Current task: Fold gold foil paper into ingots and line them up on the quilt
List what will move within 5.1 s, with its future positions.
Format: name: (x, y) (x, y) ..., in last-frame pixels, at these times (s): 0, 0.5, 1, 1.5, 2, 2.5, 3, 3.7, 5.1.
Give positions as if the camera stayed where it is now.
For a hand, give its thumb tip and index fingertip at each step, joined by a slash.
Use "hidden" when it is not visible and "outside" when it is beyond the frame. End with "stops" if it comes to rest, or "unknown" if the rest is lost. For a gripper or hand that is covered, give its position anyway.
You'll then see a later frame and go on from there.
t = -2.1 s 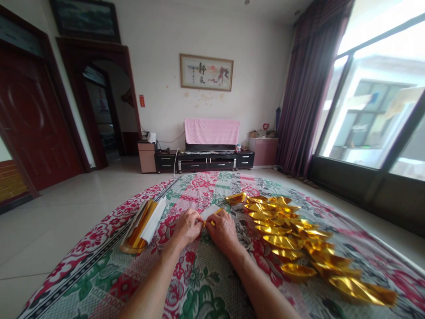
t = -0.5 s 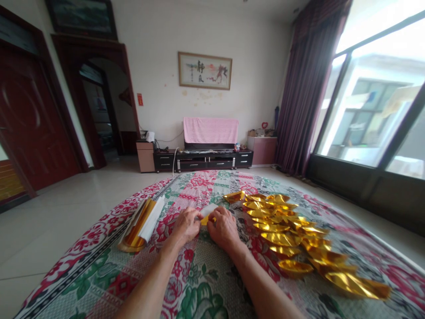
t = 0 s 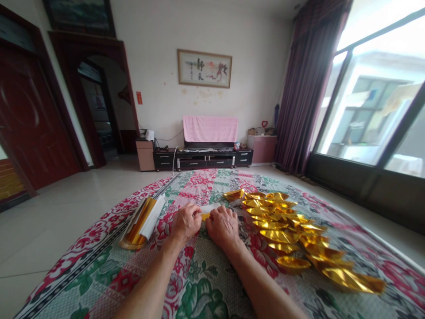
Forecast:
left hand: (195, 214)/(201, 213) (202, 219)/(205, 218) (201, 216)/(203, 219) (200, 215)/(204, 217) (204, 217)/(208, 220) (200, 216)/(206, 218) (198, 224)/(208, 220) (202, 223)/(207, 223) (205, 218)/(205, 220)
right hand: (210, 218)/(212, 218) (219, 214)/(217, 216) (216, 215)/(214, 218) (215, 219)/(214, 217) (214, 218)/(214, 219) (213, 228)/(207, 228) (215, 226)/(207, 225) (212, 222)/(208, 225) (217, 224)/(210, 225)

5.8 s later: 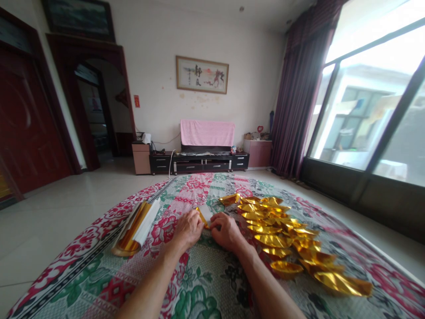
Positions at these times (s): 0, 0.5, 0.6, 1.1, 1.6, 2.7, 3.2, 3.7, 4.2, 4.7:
right hand: (216, 228)/(209, 229) (218, 227)/(209, 229) (219, 227)/(209, 230) (218, 227)/(209, 231) (218, 227)/(206, 227) (216, 228)/(204, 230) (216, 229)/(204, 230) (216, 228)/(205, 230) (214, 228)/(206, 231) (207, 224)/(206, 223)

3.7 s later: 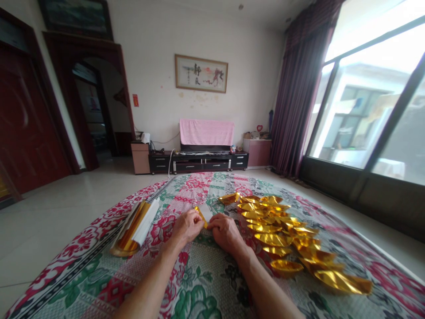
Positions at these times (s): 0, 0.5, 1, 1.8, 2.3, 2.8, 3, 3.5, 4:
right hand: (216, 228)/(205, 229) (214, 227)/(206, 230) (207, 224)/(206, 222) (215, 223)/(209, 220) (210, 223)/(210, 228) (209, 227)/(207, 228) (209, 227)/(208, 227) (203, 229)/(200, 226) (205, 223)/(202, 222)

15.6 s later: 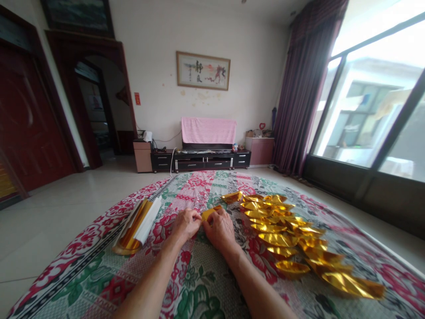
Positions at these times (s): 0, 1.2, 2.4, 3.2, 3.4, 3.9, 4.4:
left hand: (198, 220)/(200, 221) (198, 221)/(200, 220) (199, 218)/(202, 219) (196, 217)/(201, 217) (195, 217)/(202, 216) (195, 221)/(206, 214) (203, 224)/(209, 224)
right hand: (206, 221)/(209, 223) (213, 221)/(211, 219) (211, 221)/(210, 222) (218, 225)/(210, 224) (217, 230)/(210, 225) (214, 219)/(211, 219) (219, 220)/(213, 217)

